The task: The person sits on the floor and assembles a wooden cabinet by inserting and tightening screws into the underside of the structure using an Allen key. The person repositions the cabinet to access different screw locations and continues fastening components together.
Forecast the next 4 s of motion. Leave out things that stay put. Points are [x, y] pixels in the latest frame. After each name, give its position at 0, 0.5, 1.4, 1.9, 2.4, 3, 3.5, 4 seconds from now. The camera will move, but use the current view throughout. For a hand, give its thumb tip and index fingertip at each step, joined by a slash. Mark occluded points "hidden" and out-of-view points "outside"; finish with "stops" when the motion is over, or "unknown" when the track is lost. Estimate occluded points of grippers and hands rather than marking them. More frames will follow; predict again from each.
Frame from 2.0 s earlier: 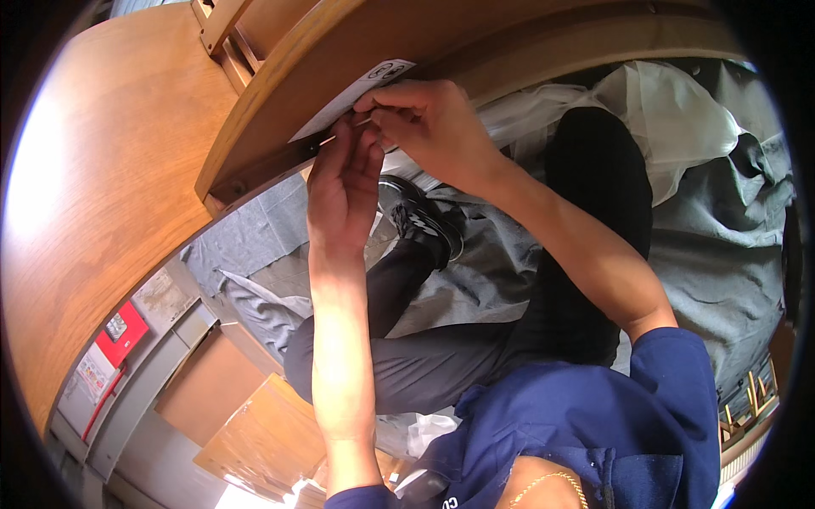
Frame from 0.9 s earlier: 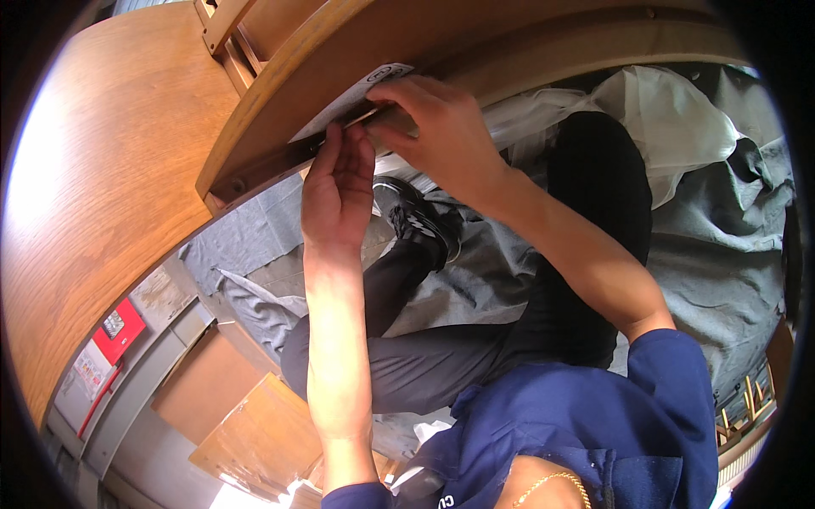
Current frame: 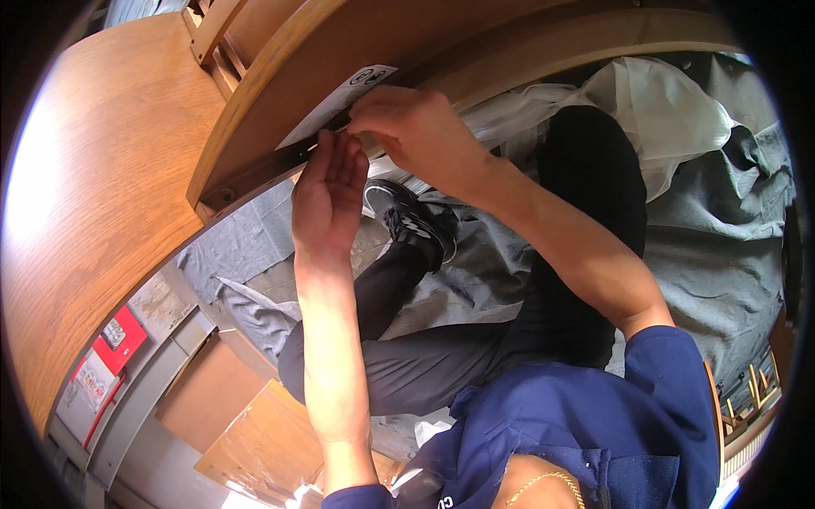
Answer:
silver Allen key: [335, 134] [341, 130] [331, 135] [343, 121] [340, 127] [331, 132] [348, 118] [346, 127]
right hand: [353, 138]/[353, 121] [367, 127]/[358, 117] [358, 134]/[346, 124] [365, 130]/[352, 120] [365, 127]/[387, 139] [362, 130]/[348, 131] [362, 125]/[355, 127] [355, 135]/[354, 118]

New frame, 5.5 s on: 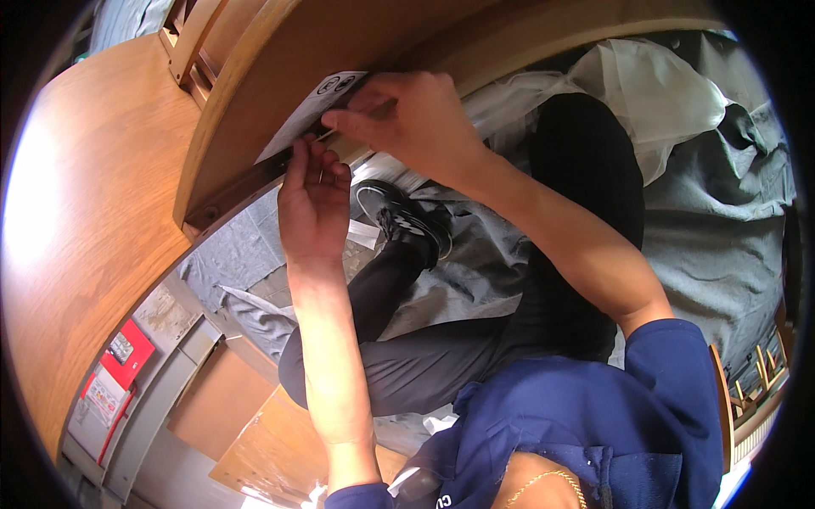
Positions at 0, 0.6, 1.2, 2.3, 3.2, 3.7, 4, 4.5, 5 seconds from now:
wooden side panel: [92, 206] [92, 206] [92, 206] [47, 231] [56, 236] [80, 264] [98, 292] [132, 247] [37, 297]
brass bolt: hidden [284, 172] hidden [281, 165] [286, 161] [294, 159] [298, 155] [300, 156] hidden
left hand: [291, 143]/[306, 138] [295, 152]/[307, 143] [290, 145]/[307, 136] [95, 286]/[92, 280] [87, 280]/[84, 273] [89, 277]/[82, 270] [84, 277]/[80, 274] [76, 288]/[81, 273] [104, 287]/[112, 269]
right hand: [336, 119]/[364, 116] [338, 124]/[343, 142] [330, 112]/[335, 127] [331, 116]/[338, 127] [337, 111]/[339, 118] [351, 118]/[347, 110] [354, 111]/[340, 107] [349, 131]/[341, 124] [348, 153]/[351, 145]

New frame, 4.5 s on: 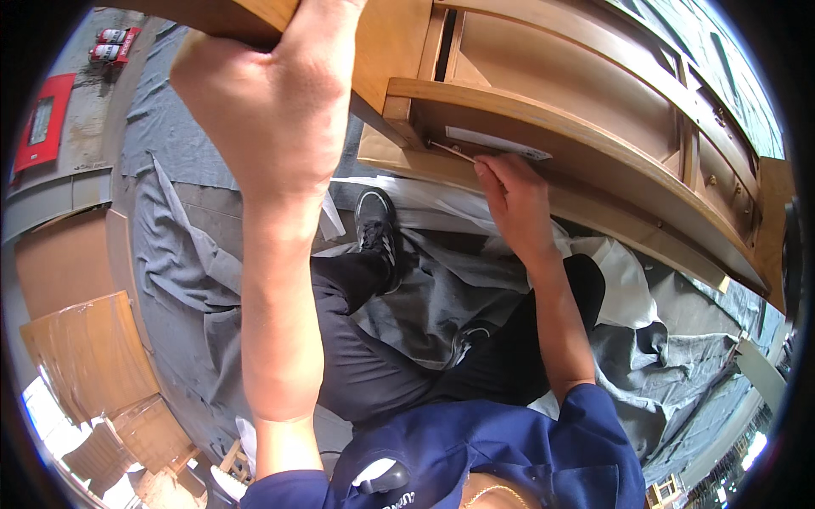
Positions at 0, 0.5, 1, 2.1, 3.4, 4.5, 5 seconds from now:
silver Allen key: [456, 154] [441, 148] [426, 143] [432, 147] [435, 147] hidden hidden
wooden side panel: [363, 38] hidden hidden hidden hidden outside outside
left hand: outside [276, 4]/[282, 8] outside/[328, 2] outside/[341, 2] outside outside outside
right hand: [481, 167]/[479, 158] [443, 171]/[443, 167] [457, 170]/[456, 167] [459, 178]/[457, 171] [457, 175]/[455, 174] [437, 155]/[436, 141] [456, 160]/[440, 136]

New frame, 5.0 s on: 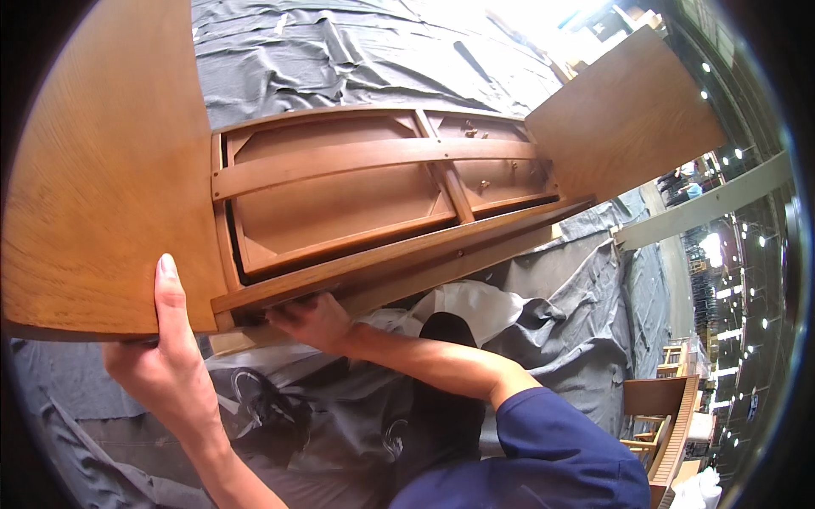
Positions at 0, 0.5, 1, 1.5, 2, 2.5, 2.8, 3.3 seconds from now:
wooden side panel: [115, 185] [149, 223] [153, 168] [160, 153] [182, 159] [144, 189] [130, 192] [79, 205]
brass bolt: hidden [337, 306] [539, 305] [523, 165] [521, 183] stops
left hand: [159, 267]/[154, 256] [154, 254]/[132, 246] [122, 267]/[112, 261] [138, 252]/[121, 246] [167, 258]/[151, 250] [157, 250]/[125, 229] [146, 256]/[115, 234] [117, 273]/[89, 250]
right hand: [286, 321]/[266, 309] [346, 320]/[352, 310] [536, 311]/[535, 308] [515, 174]/[517, 170] [582, 146]/[588, 137] [370, 317]/[360, 309] [352, 327]/[343, 321] [343, 326]/[336, 323]

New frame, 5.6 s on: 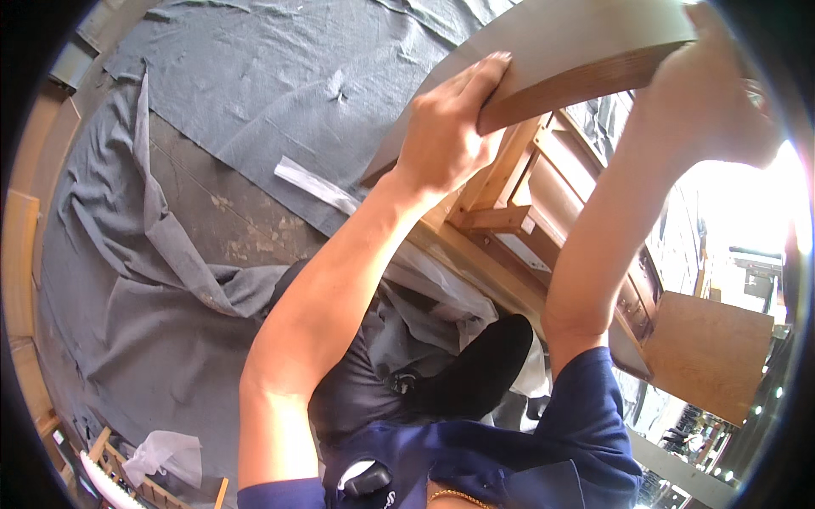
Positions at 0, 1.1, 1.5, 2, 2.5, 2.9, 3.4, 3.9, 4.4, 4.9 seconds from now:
silver Allen key: hidden [589, 22] [560, 19] [628, 0] [613, 176] [537, 265] [491, 310] [480, 272] [465, 246] [461, 245]
wooden side panel: [548, 70] [477, 42] [530, 31] [519, 78] [539, 107] [549, 115] stops
left hand: [503, 105]/[508, 52] [466, 89]/[469, 74] [486, 106]/[484, 88] [472, 146]/[478, 138] [458, 201]/[467, 181] [477, 281]/[474, 255] [489, 301]/[481, 295] [466, 297]/[456, 296] [457, 273]/[445, 276] [445, 267]/[439, 269]

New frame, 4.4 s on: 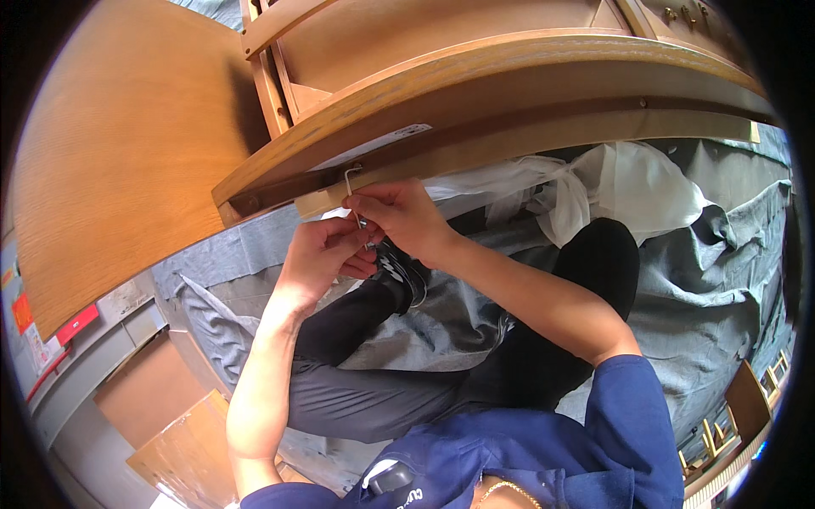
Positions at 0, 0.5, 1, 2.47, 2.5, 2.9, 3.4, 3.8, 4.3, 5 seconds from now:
silver Allen key: [352, 193] [350, 196] [338, 196] [392, 219] [391, 219] [326, 188] [336, 178] [339, 177] [337, 181] [327, 180]
left hand: [367, 231]/[373, 238] [355, 235]/[366, 234] [322, 230]/[334, 226] [341, 217]/[340, 207] [340, 216]/[338, 207] [314, 201]/[313, 190] [311, 197]/[309, 189] [335, 181]/[329, 170] [324, 175]/[320, 197] [317, 192]/[305, 200]
right hand: [351, 199]/[343, 209] [348, 198]/[340, 210] [336, 193]/[325, 202] [395, 183]/[386, 193] [392, 188]/[382, 199] [338, 178]/[321, 194] [342, 182]/[329, 196] [338, 186]/[336, 170] stops

